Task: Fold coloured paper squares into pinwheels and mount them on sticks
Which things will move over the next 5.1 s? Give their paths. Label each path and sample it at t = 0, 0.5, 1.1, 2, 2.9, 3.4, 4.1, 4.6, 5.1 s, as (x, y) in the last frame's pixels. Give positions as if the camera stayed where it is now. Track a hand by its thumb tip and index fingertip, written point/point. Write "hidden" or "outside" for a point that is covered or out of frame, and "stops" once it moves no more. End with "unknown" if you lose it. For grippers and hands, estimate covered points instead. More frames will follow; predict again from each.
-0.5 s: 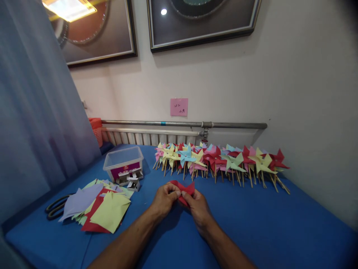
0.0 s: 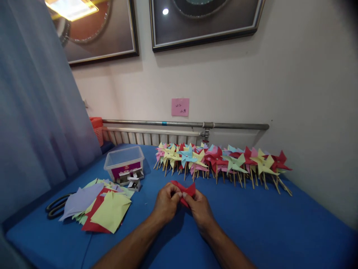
red paper pinwheel: (183, 192) (183, 193) (183, 196) (182, 195) (180, 196) (182, 196) (185, 193) (188, 189) (190, 189)
thin wooden stick: hidden hidden hidden hidden hidden hidden (147, 156) (173, 178) (179, 193)
left hand: (179, 192)/(179, 197) (179, 193)/(179, 197) (178, 194)/(178, 198) (184, 194)/(177, 195) (177, 188)/(173, 188) unknown
right hand: (181, 191)/(180, 190) (181, 191)/(181, 191) (180, 194)/(181, 194) (181, 192)/(182, 190) (180, 193)/(180, 191) (180, 194)/(181, 194) (183, 191)/(185, 190) (188, 188)/(190, 188) (189, 188)/(192, 188)

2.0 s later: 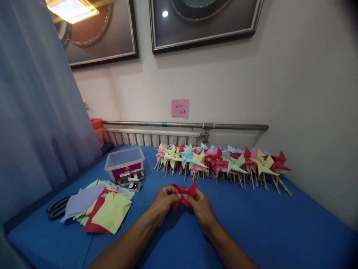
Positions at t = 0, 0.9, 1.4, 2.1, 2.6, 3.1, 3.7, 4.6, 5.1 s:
red paper pinwheel: (183, 196) (180, 197) (182, 197) (185, 194) (188, 190) (191, 190) (192, 189) stops
thin wooden stick: hidden hidden hidden (147, 157) (173, 179) (179, 194) hidden hidden hidden
left hand: (184, 195)/(178, 196) (177, 188)/(174, 189) unknown
right hand: (181, 193)/(182, 190) (180, 194)/(181, 191) (180, 195)/(182, 194) (184, 192)/(185, 191) (188, 188)/(191, 189) (189, 189)/(192, 188) stops

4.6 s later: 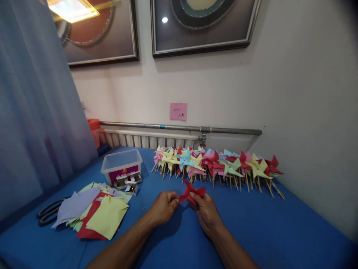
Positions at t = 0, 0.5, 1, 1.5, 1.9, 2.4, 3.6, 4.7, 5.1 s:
red paper pinwheel: (191, 193) (191, 193) (192, 193) (193, 194) (193, 193) (193, 191) (197, 191) (189, 181) (190, 181)
right hand: (189, 191)/(191, 191) (189, 190)/(191, 190) (189, 191)/(192, 191) (189, 191)/(192, 191) (190, 190)/(194, 189) (190, 190)/(193, 190) (193, 188)/(197, 188) (182, 195)/(183, 201) (183, 196)/(182, 201)

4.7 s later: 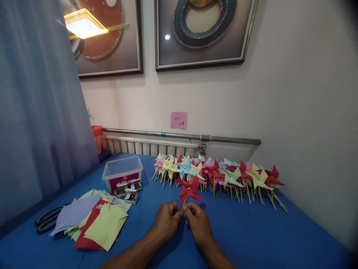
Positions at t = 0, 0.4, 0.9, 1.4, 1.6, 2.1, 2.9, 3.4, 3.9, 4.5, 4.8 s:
red paper pinwheel: (189, 190) (189, 190) (182, 180) (179, 168) stops
thin wooden stick: (183, 204) (184, 204) (178, 194) (175, 180) (175, 180) (174, 184) stops
pale yellow paper square: (106, 226) (106, 226) (106, 226) (106, 226) (106, 226) (106, 226) (106, 226) (106, 224) (106, 228) (143, 202) (187, 194)
left hand: (179, 212)/(179, 217) (177, 212)/(179, 217) (173, 201)/(175, 204) (173, 185)/(174, 187) (173, 187)/(173, 189) (179, 217)/(180, 219) (108, 236)/(107, 233) (103, 238)/(107, 241) (102, 234)/(107, 237) (137, 195)/(136, 199) (175, 190)/(172, 191)
right hand: (182, 205)/(182, 211) (183, 205)/(182, 211) (182, 206)/(181, 213) (182, 205)/(182, 213) (182, 205)/(182, 213) (184, 206)/(185, 215) (185, 212)/(187, 223) (185, 211)/(186, 222) (184, 212)/(186, 222) (181, 212)/(180, 222) (202, 200)/(185, 198)

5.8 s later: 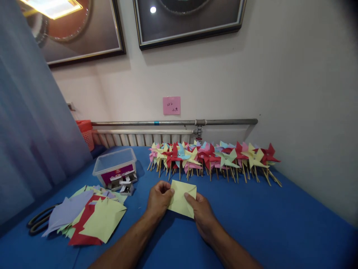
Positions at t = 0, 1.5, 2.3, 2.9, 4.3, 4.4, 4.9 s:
left hand: (176, 189)/(171, 190) (182, 197)/(175, 199) (183, 197)/(175, 198) (179, 199)/(175, 199) (180, 201)/(176, 202) stops
right hand: (182, 191)/(180, 191) (179, 196)/(177, 192) (178, 196)/(177, 193) (187, 186)/(178, 190) (181, 192)/(181, 184) (182, 191)/(180, 186) (179, 197)/(179, 196)

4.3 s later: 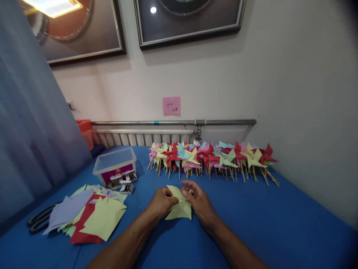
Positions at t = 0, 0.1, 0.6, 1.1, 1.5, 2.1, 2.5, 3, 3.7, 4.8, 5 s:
right hand: (181, 190)/(181, 183) (182, 190)/(180, 184) (179, 196)/(178, 195) (182, 197)/(182, 202) (183, 190)/(184, 182) (186, 189)/(185, 190) (185, 189)/(184, 190) (182, 190)/(181, 192) (181, 195)/(182, 189) (183, 201)/(181, 193) (184, 201)/(182, 193)

